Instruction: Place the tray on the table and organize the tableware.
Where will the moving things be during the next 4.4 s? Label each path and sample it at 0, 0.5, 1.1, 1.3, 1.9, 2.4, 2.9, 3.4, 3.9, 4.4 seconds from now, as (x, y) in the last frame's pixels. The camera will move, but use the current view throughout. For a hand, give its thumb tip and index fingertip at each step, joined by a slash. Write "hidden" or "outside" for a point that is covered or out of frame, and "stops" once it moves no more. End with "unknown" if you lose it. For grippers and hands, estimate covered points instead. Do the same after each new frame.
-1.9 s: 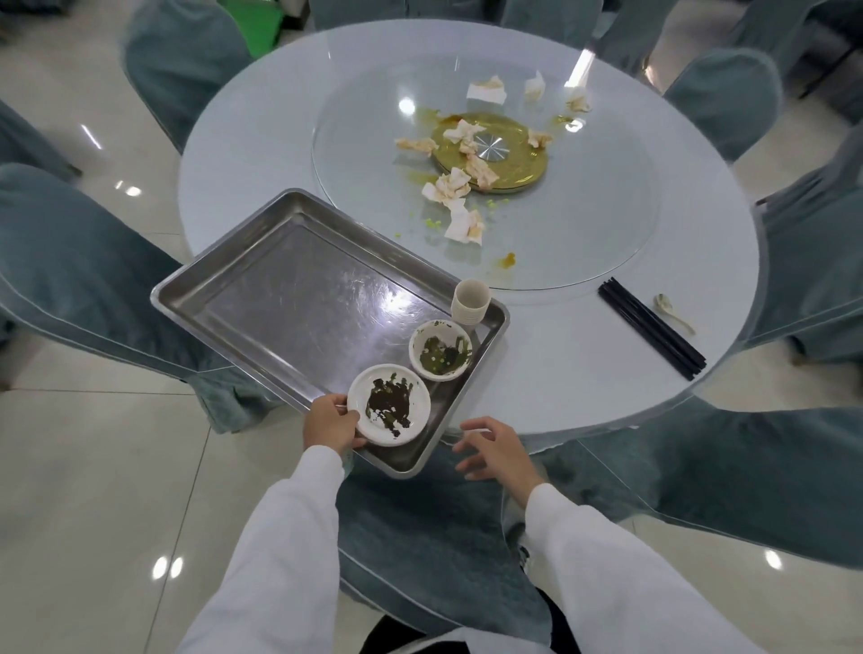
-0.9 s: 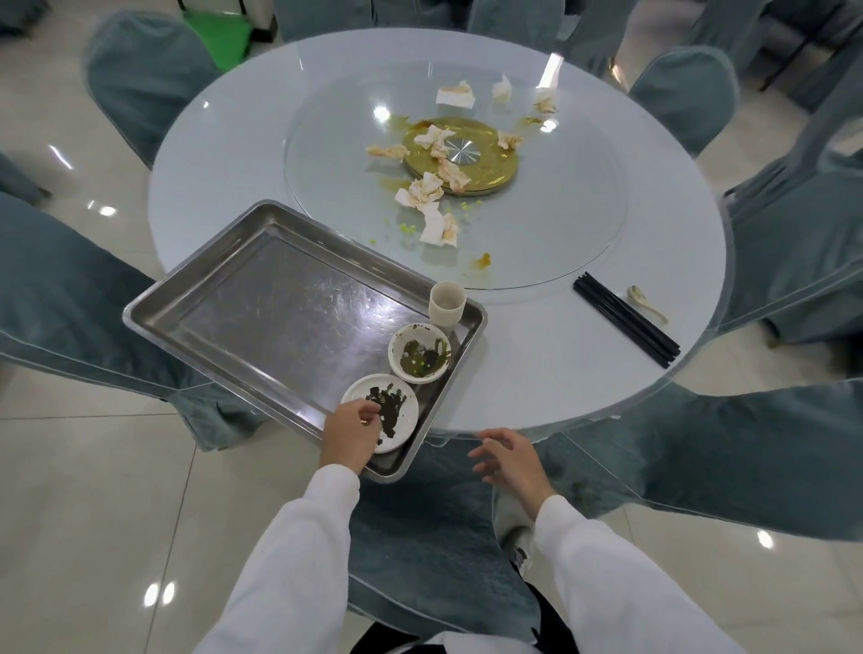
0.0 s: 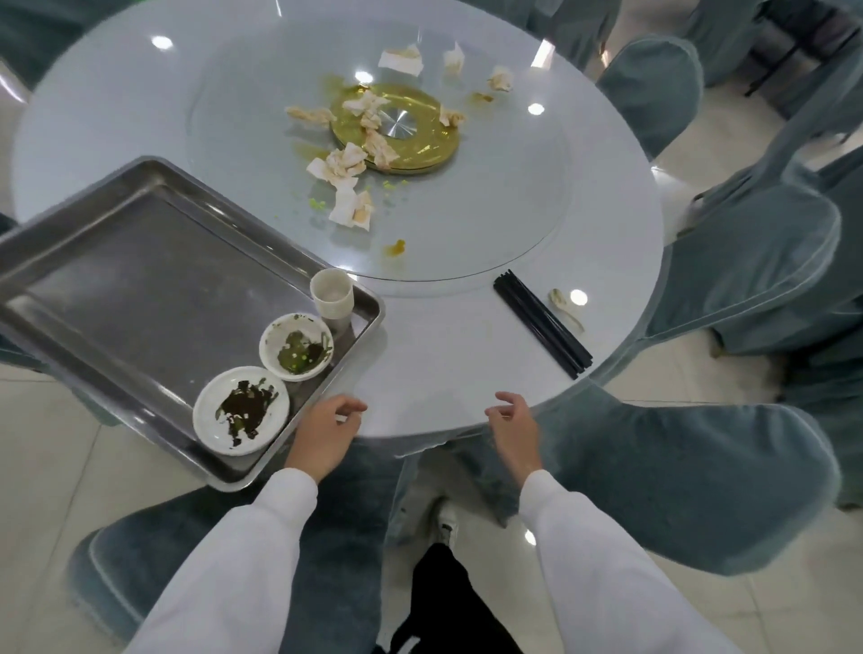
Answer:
bundle of black chopsticks: (542, 324) (544, 321) (535, 316) (530, 319) (496, 348) (414, 395) (293, 427) (272, 407) (195, 354) (199, 323)
left hand: (355, 413)/(366, 408) (415, 413)/(424, 407) (426, 407)/(430, 401) (430, 407)/(432, 401) (416, 436)/(425, 428) (415, 396)/(398, 385) (291, 379)/(281, 403) (284, 372)/(273, 398) (223, 342)/(200, 349) (214, 334)/(206, 335)
right hand: (495, 412)/(495, 399) (569, 371)/(588, 348) (558, 369)/(581, 342) (563, 368)/(573, 349) (521, 392)/(528, 392) (437, 455)/(446, 456) (315, 482)/(342, 473) (363, 406)/(342, 413) (237, 393)/(226, 399) (265, 385)/(255, 384)

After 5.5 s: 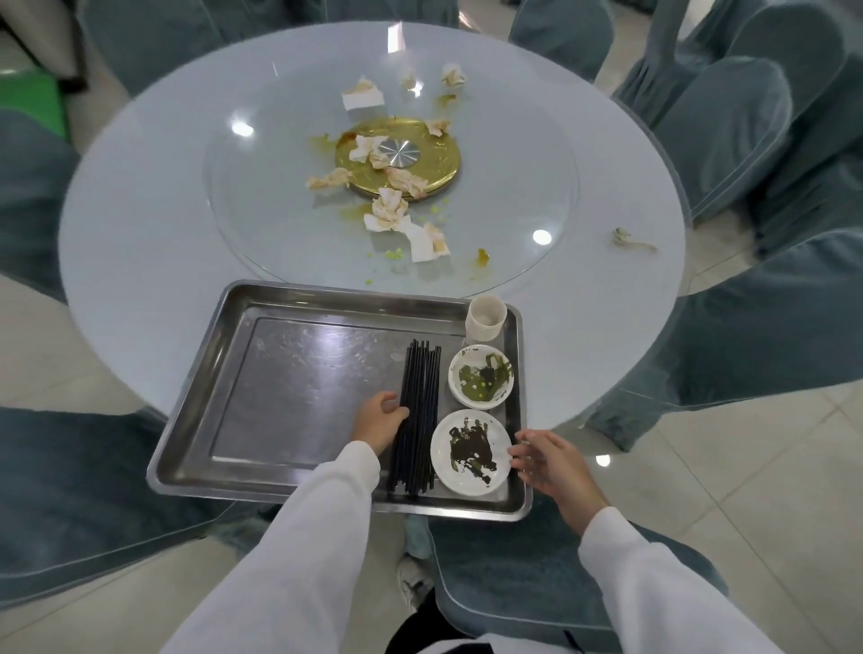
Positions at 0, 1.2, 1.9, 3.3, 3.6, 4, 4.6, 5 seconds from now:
white soup spoon: (631, 240) (631, 240) (631, 240) (625, 244) (610, 277) (575, 359) (481, 375) (417, 334)
left hand: (405, 411)/(397, 396) (563, 451)/(570, 439) (585, 390)/(591, 383) (620, 351)/(618, 345) (635, 361)/(631, 355) (598, 368)/(597, 367) (504, 376)/(502, 379) (439, 333)/(433, 339)
right hand: (527, 434)/(516, 438) (617, 422)/(603, 426) (668, 319)/(657, 323) (644, 254)/(640, 255) (633, 290)/(631, 293) (608, 370)/(603, 374) (566, 377)/(560, 381) (562, 349)/(553, 353)

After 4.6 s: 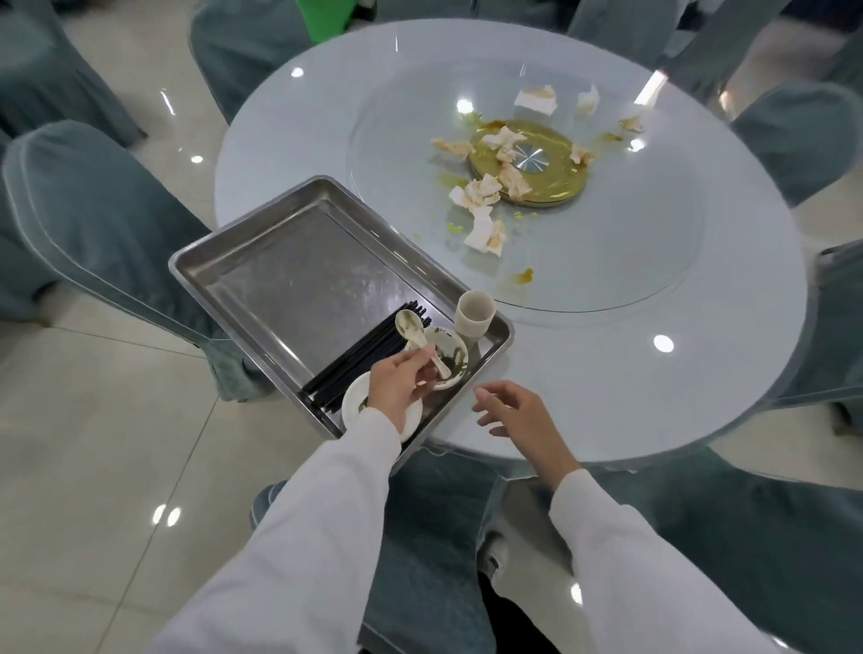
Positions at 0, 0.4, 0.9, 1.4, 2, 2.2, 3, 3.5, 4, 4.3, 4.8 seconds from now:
white soup spoon: (419, 340) (410, 286) (426, 287) (431, 293) stops
left hand: (433, 351)/(434, 356) (425, 296)/(420, 300) (438, 293)/(426, 293) (436, 303)/(434, 303) (420, 383)/(427, 385) (409, 432)/(416, 432) (206, 422)/(215, 431) outside outside outside outside
right hand: (479, 387)/(477, 390) (499, 366)/(489, 365) (501, 372)/(486, 366) (509, 380)/(496, 373) (549, 444)/(533, 438) (545, 485)/(529, 478) (312, 464)/(296, 461) (130, 393)/(119, 391) (92, 243)/(68, 236) (65, 165)/(55, 166) (63, 112)/(55, 109)

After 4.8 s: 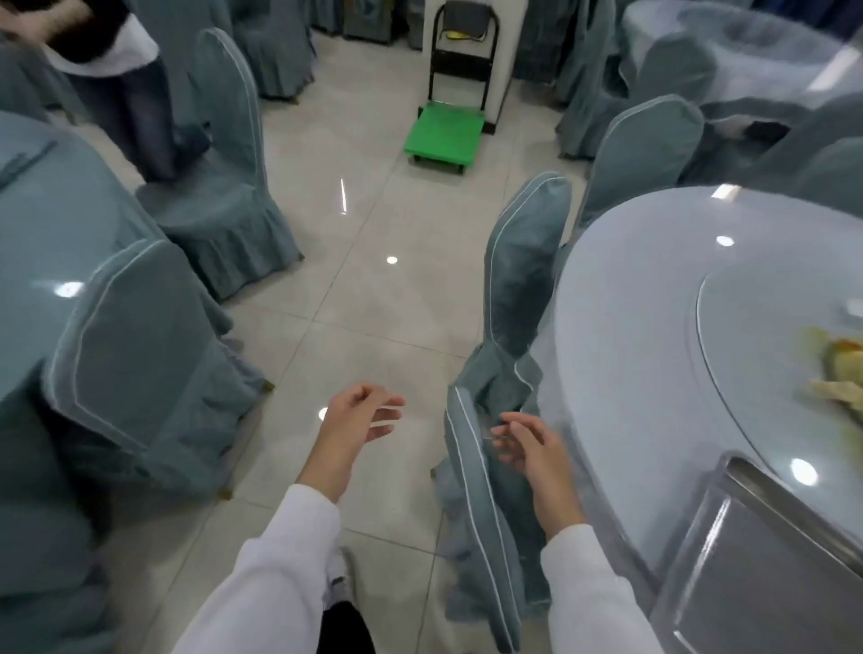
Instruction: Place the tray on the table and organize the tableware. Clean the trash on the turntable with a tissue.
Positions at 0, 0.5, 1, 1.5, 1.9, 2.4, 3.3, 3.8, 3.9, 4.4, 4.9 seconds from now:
round glass turntable with gold hub: (802, 371) (802, 371) (802, 371) (802, 371) (802, 371) (802, 371) outside outside outside outside outside
left hand: (384, 392)/(390, 398) (383, 294)/(385, 299) (459, 227)/(458, 232) (537, 199)/(536, 205) (582, 210)/(579, 216) (655, 247)/(652, 252) (708, 334)/(724, 335) (702, 337)/(727, 337) (701, 338)/(728, 338) (689, 335)/(723, 338) (694, 315)/(721, 313)
right hand: (514, 427)/(502, 422) (490, 342)/(481, 337) (525, 276)/(516, 271) (581, 269)/(576, 265) (610, 269)/(608, 264) (677, 317)/(677, 309) (712, 389)/(761, 413) (696, 370)/(742, 384) (699, 367)/(736, 377) (713, 385)/(742, 396) (736, 383)/(749, 387)

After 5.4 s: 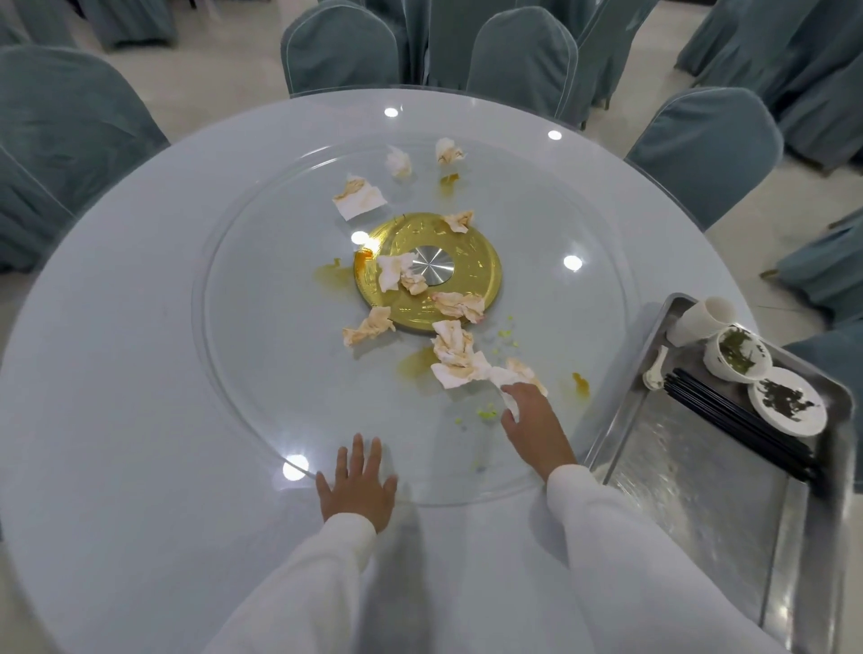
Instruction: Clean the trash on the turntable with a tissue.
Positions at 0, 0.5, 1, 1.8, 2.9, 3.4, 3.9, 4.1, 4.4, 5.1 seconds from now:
stained white tissue: (516, 380) (498, 400) (435, 381) (440, 339) (484, 297) (509, 322) (457, 363) (437, 380) (402, 410) (396, 392)
large crumpled stained tissue: (458, 355) (458, 355) (422, 335) (410, 319) hidden hidden hidden hidden hidden hidden
crumpled orange-stained tissue: (458, 306) (458, 306) (458, 306) (458, 306) (466, 279) hidden hidden hidden hidden hidden
small green food scraps: (487, 413) (487, 413) (487, 413) (487, 413) (487, 413) (487, 413) (487, 413) (487, 413) (387, 423) (386, 442)
left hand: (389, 468)/(371, 433) (361, 446)/(347, 425) (384, 432)/(355, 400) (363, 420)/(341, 396) (350, 416)/(328, 386) (344, 412)/(327, 383) (334, 415)/(323, 382) stops
right hand: (509, 413)/(504, 388) (514, 403)/(497, 394) (440, 378)/(430, 366) (442, 340)/(439, 328) (477, 296)/(483, 283) (512, 319)/(513, 318) (473, 373)/(464, 361) (453, 391)/(443, 378) (424, 420)/(410, 408) (412, 393)/(401, 383)

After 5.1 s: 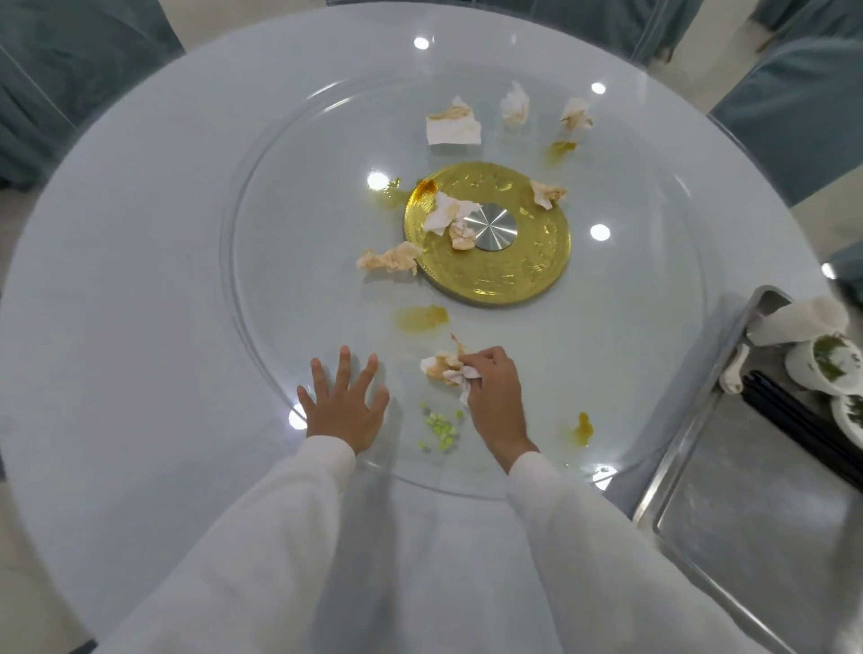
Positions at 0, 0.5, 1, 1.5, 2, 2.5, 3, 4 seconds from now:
stained white tissue: (449, 371) (426, 408) (577, 411) (526, 457) (613, 398) (530, 444) (593, 432) (563, 427)
small green food scraps: (441, 429) (440, 437) (446, 439) (453, 442) stops
left hand: (381, 387)/(371, 355) (385, 387)/(372, 355) (440, 401)/(437, 368) (499, 495)/(500, 442) (497, 495)/(506, 446) (485, 503)/(493, 447) (462, 495)/(480, 444) (450, 491)/(472, 442)
right hand: (473, 377)/(460, 364) (454, 407)/(436, 400) (587, 420)/(586, 413) (536, 479)/(533, 462) (629, 416)/(624, 405) (544, 473)/(537, 450) (602, 460)/(599, 444) (578, 451)/(572, 442)

